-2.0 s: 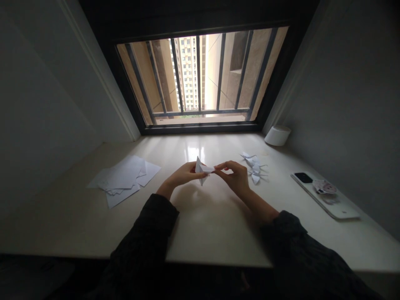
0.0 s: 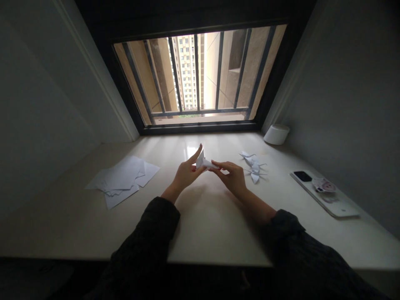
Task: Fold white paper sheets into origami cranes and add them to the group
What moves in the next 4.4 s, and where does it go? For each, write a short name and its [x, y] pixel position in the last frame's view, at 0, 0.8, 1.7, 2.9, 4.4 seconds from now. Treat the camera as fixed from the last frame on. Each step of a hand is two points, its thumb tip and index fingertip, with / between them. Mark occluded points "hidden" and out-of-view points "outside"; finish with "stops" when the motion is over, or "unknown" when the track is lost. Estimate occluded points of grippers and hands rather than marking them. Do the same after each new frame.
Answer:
left hand: [207, 169]/[201, 149] [203, 166]/[205, 158] [202, 164]/[203, 156] [210, 170]/[212, 158] [207, 167]/[208, 160]

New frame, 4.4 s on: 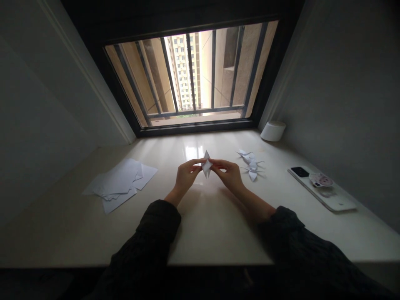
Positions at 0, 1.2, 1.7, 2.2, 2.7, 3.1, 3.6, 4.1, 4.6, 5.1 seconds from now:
left hand: [205, 167]/[206, 160] [205, 169]/[207, 162] [206, 169]/[208, 162] [208, 169]/[201, 152] [207, 168]/[205, 158] [208, 169]/[206, 159] [205, 167]/[203, 158] [206, 166]/[206, 163] [208, 166]/[204, 157] [207, 164]/[207, 166]

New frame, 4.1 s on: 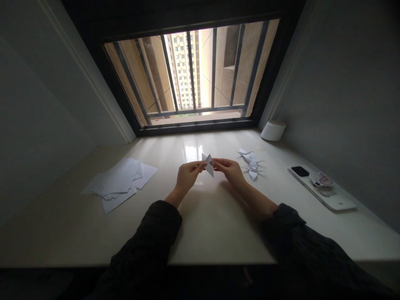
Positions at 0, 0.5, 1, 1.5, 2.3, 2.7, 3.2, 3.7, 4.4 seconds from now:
left hand: [206, 165]/[207, 162] [208, 165]/[204, 156] [208, 163]/[208, 164] [206, 162]/[206, 161] [203, 160]/[204, 162] [206, 162]/[207, 165] [206, 164]/[207, 167] [197, 156]/[200, 157] [205, 161]/[207, 165]
right hand: [212, 163]/[210, 160] [212, 163]/[213, 160] [211, 165]/[211, 159] [210, 165]/[209, 161] [206, 171]/[209, 178] [206, 169]/[209, 177] [206, 170]/[217, 178] [207, 171]/[211, 178] [209, 167]/[208, 174]

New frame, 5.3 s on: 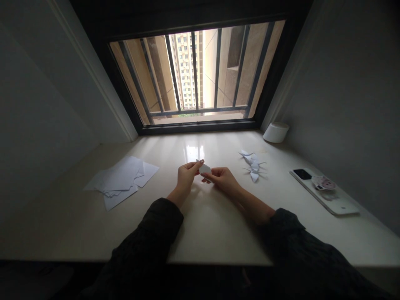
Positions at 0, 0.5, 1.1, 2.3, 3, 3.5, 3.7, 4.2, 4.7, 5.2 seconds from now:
folded white origami paper: [204, 169] [203, 165] [202, 164] [208, 164] [209, 166] [209, 166] [209, 166] [210, 165] stops
left hand: [204, 162]/[204, 165] [201, 161]/[203, 162] [202, 160]/[202, 164] [208, 165]/[206, 163] stops
right hand: [203, 174]/[203, 179] [205, 173]/[205, 177] [204, 174]/[204, 178] [212, 166]/[210, 162] [211, 168]/[210, 161] [212, 167]/[211, 160] stops

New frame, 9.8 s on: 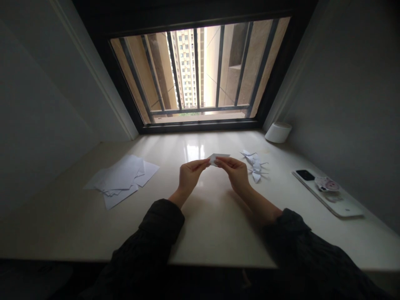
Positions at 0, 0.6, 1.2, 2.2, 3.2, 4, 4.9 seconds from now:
left hand: [210, 165]/[209, 159] [210, 165]/[207, 156] [211, 165]/[207, 156] [213, 168]/[208, 155] [211, 164]/[211, 167] [211, 164]/[211, 165] [216, 170]/[213, 160]
right hand: [216, 162]/[217, 157] [216, 163]/[216, 158] [216, 162]/[217, 159] [219, 162]/[220, 159] [218, 162]/[218, 159] [217, 163]/[223, 161] [224, 158]/[227, 158]

